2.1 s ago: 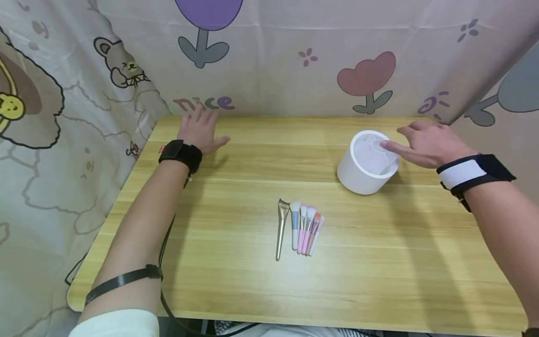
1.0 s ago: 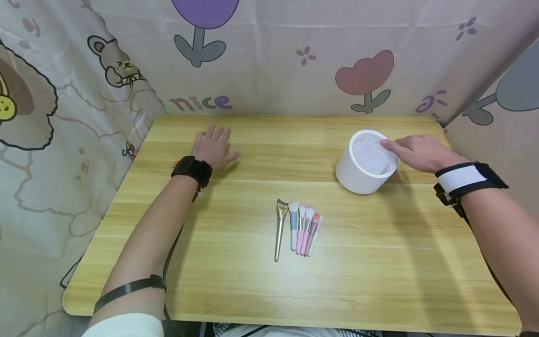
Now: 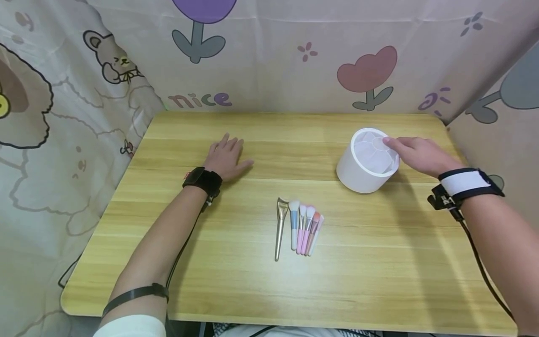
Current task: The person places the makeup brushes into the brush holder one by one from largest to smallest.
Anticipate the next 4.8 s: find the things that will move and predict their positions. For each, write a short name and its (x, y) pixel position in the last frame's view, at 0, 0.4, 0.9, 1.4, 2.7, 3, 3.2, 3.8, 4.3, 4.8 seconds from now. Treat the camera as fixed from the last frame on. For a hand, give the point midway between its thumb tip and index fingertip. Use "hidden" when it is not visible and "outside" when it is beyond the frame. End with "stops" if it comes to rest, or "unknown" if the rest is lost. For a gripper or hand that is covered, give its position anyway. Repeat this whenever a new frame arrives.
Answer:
right hand: (398, 140) (396, 140) (396, 138) (394, 139) (394, 136) (396, 138) (396, 141) (398, 144) (405, 154) unknown

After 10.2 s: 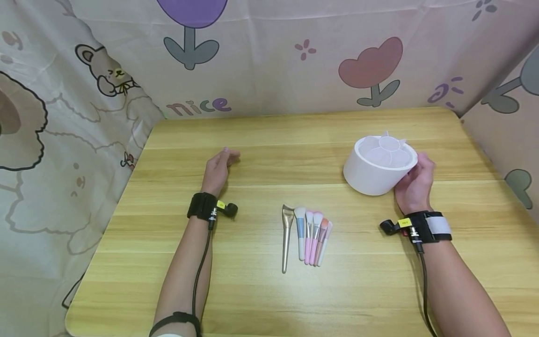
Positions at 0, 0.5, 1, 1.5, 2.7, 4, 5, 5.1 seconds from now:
gold makeup brush: (286, 236) (286, 236) (286, 236) (286, 236) (286, 236) (277, 221) (285, 191) (287, 187)
left hand: (235, 150) (235, 150) (234, 150) (238, 152) (285, 190) (290, 217) (300, 187) (301, 185)

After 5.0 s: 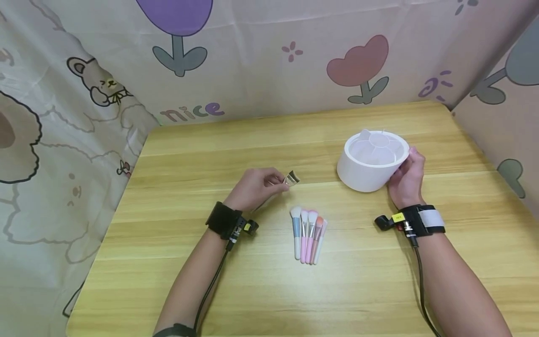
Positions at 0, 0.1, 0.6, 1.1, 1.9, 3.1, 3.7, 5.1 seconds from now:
gold makeup brush: (278, 191) (280, 188) (289, 182) (306, 170) (331, 153) (358, 144) (361, 147) (363, 152)
left hand: (291, 187) (292, 184) (299, 179) (313, 164) (336, 147) (364, 137) (370, 149) (355, 142)

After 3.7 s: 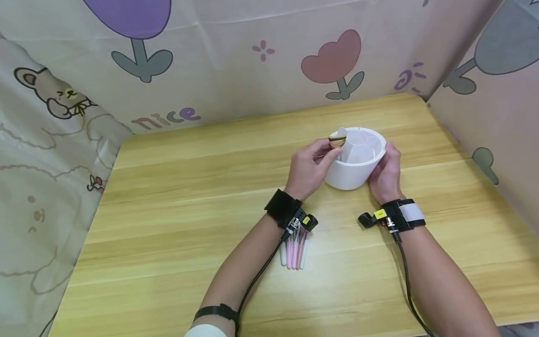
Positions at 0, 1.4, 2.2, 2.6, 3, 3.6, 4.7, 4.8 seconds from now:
left hand: (346, 149) (331, 142) (325, 157) (325, 167) (314, 177) (296, 203) (286, 229) (285, 228)

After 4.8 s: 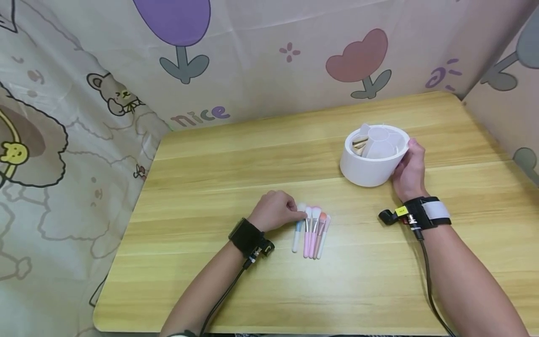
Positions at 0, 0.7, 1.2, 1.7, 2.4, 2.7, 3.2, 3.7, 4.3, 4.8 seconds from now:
blue and white makeup brush: (298, 227) (291, 214) (294, 207) (305, 195) (324, 173) (332, 170) (342, 164) (353, 155) (353, 154) (347, 151)
left hand: (304, 220) (300, 208) (304, 201) (314, 190) (332, 172) (340, 170) (351, 166) (362, 160) (363, 159) (359, 156)

